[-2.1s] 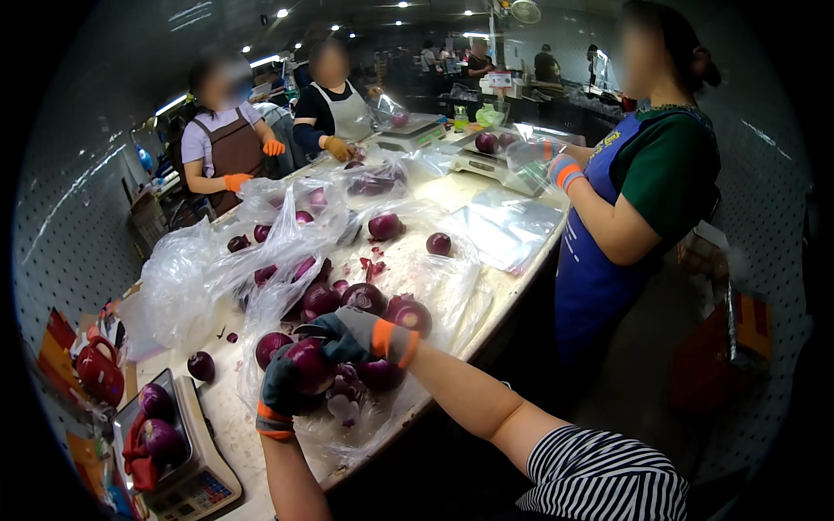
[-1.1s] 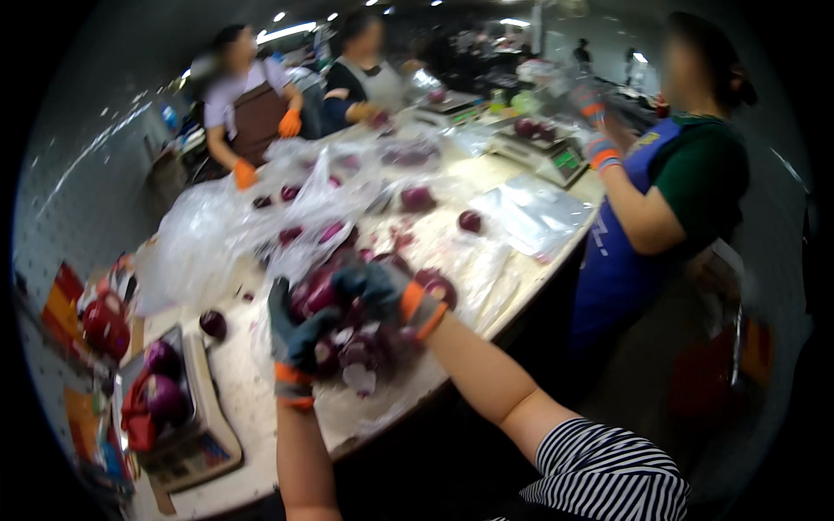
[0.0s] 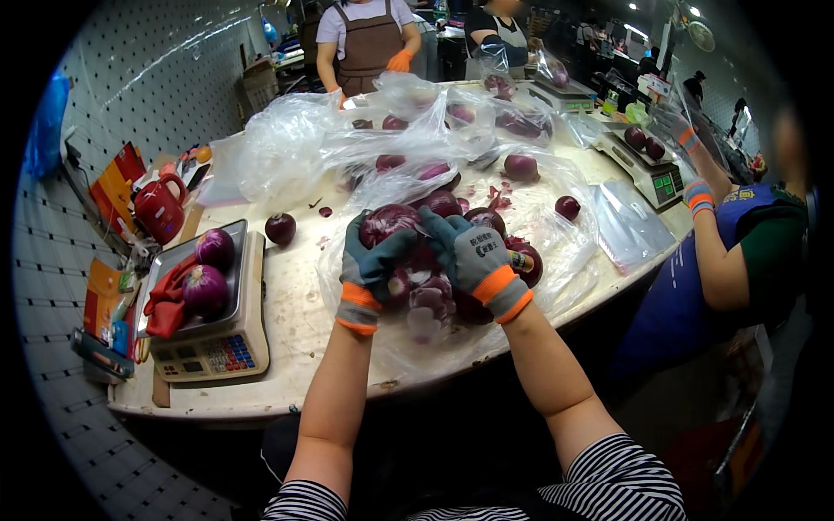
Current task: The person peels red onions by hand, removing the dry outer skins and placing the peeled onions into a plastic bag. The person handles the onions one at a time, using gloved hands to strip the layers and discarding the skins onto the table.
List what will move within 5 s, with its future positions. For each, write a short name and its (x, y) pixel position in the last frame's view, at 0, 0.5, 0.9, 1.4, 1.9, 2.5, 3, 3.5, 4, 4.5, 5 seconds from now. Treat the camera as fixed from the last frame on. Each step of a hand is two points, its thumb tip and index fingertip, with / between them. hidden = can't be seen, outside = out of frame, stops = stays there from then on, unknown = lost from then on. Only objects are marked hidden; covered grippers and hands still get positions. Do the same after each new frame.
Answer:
large red onion: (390, 229) (401, 232) (399, 238) (405, 237) (411, 239) (398, 221) (406, 237) (402, 231) (398, 226) (405, 233) (415, 236)
left hand: (406, 232)/(385, 214) (420, 252)/(402, 216) (410, 244)/(401, 222) (421, 245)/(404, 224) (428, 259)/(403, 223) (370, 224)/(398, 204) (415, 248)/(406, 218) (409, 263)/(414, 231) (413, 243)/(383, 194) (429, 256)/(385, 204) (438, 264)/(391, 206)
right hand: (437, 247)/(417, 209) (442, 240)/(430, 196) (435, 226)/(434, 210) (440, 231)/(441, 222) (444, 229)/(449, 219) (442, 221)/(441, 207) (432, 234)/(424, 216) (446, 226)/(449, 224) (431, 243)/(418, 227) (445, 252)/(429, 237) (445, 247)/(448, 250)

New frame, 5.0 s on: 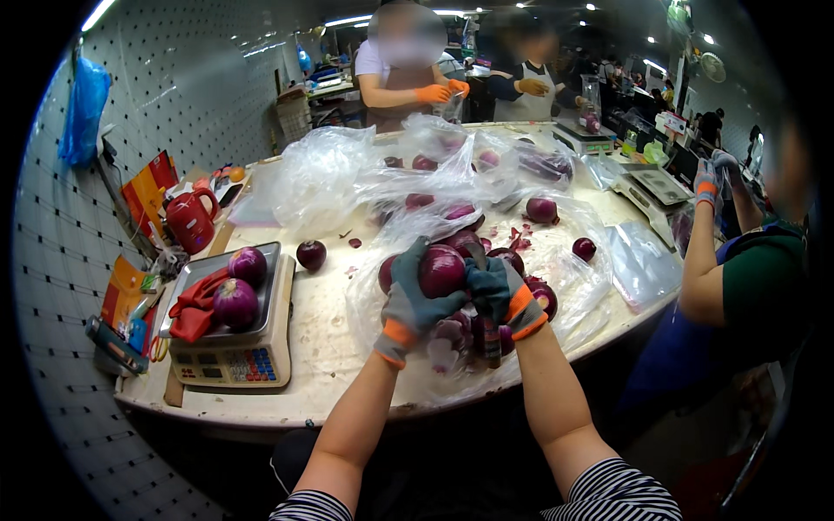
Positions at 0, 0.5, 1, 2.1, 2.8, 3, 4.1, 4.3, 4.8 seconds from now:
large red onion: (440, 271) (440, 266) (441, 267) (436, 279) (431, 275) (431, 276) (419, 267) stops
curved paring knife: (485, 293) (503, 280) (494, 288) (481, 284) (498, 290) (495, 280) hidden hidden hidden
left hand: (460, 298)/(420, 242) (446, 276)/(445, 247) (451, 276)/(438, 246) (449, 299)/(441, 261) (415, 258)/(444, 253) (415, 267)/(438, 250) (440, 282)/(425, 242) (436, 286)/(424, 249) (416, 276)/(424, 254)
right hand: (467, 283)/(470, 286) (484, 260)/(474, 258) (480, 276)/(466, 265) (458, 272)/(452, 277) (467, 257)/(466, 256) (498, 231)/(490, 224) (468, 272)/(461, 244) (459, 285)/(454, 258) (459, 290)/(456, 277)

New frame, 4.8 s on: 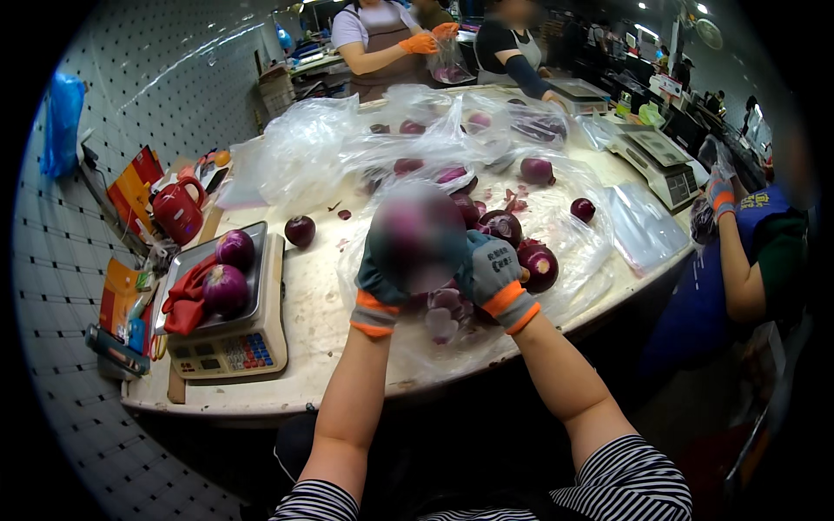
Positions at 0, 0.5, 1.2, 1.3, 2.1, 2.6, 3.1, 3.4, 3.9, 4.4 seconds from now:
large red onion: (410, 240) (424, 244) (421, 250) (419, 251) (438, 268) (430, 259) (440, 269) (438, 270) (418, 253) (381, 240)
curved paring knife: hidden hidden (477, 228) (475, 227) (463, 239) (487, 219) (468, 242) (465, 242) (506, 232) (531, 210)
left hand: (406, 245)/(414, 221) (406, 233)/(426, 222) (403, 231)/(429, 222) (404, 233)/(431, 227) (446, 280)/(444, 247) (445, 270)/(426, 225) (452, 295)/(443, 228) (448, 299)/(442, 234) (420, 265)/(406, 215) (363, 236)/(372, 223)
right hand: (453, 257)/(449, 244) (461, 249)/(457, 219) (458, 226)/(463, 221) (452, 226)/(456, 208) (449, 257)/(446, 249) (463, 233)/(456, 227) (457, 267)/(445, 254) (453, 268)/(441, 255) (483, 233)/(472, 220) (507, 203)/(514, 192)

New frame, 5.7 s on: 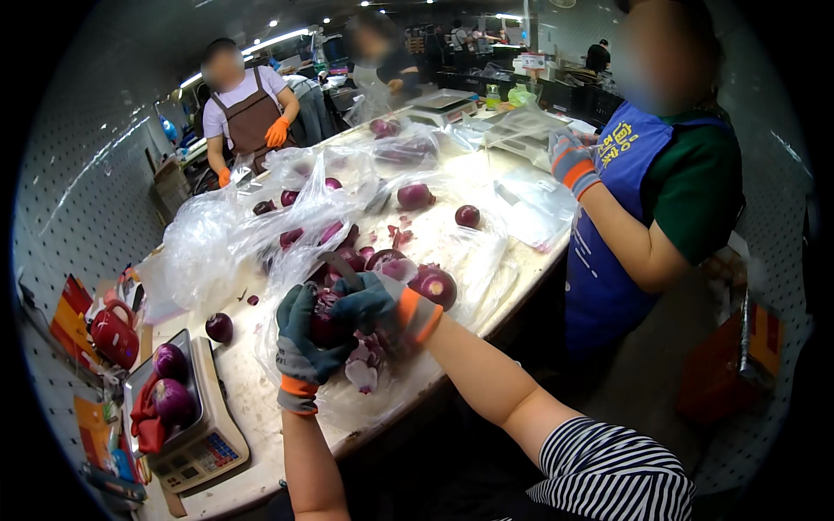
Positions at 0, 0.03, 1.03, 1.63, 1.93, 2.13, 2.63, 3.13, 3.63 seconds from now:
large red onion: (327, 319) (328, 319) (324, 327) (329, 340) (328, 340) (328, 333) (280, 311) (294, 313) (329, 277)
curved paring knife: (358, 287) (358, 287) (352, 307) (350, 320) (351, 310) (353, 298) (358, 284) (363, 270) (369, 282)
left hand: (345, 339)/(309, 289) (345, 341)/(310, 290) (341, 358)/(308, 299) (347, 371)/(338, 322) (343, 373)/(323, 312) (345, 365)/(321, 304) (247, 319)/(272, 296) (261, 313)/(283, 294) (309, 310)/(321, 287)
right hand: (337, 307)/(325, 289) (338, 308)/(326, 292) (340, 331)/(319, 304) (348, 342)/(348, 340) (346, 333)/(343, 331) (350, 323)/(333, 288) (366, 277)/(361, 267) (349, 280)/(355, 254) (350, 277)/(340, 267)

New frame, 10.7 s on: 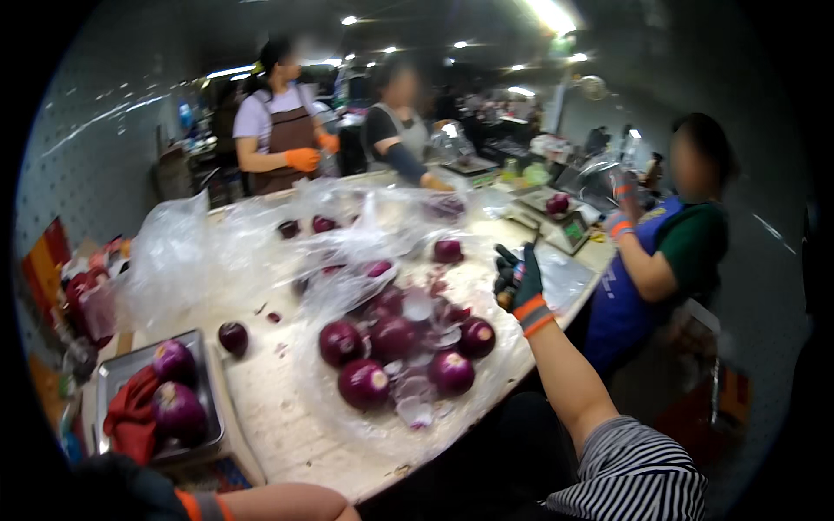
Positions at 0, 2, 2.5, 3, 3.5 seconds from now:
curved paring knife: (520, 271) (555, 231) (502, 305) (508, 311) (496, 312)
right hand: (541, 241)/(513, 243) (557, 207)/(551, 210) (520, 278)/(498, 270) (520, 284)/(502, 276) (510, 281)/(487, 276)

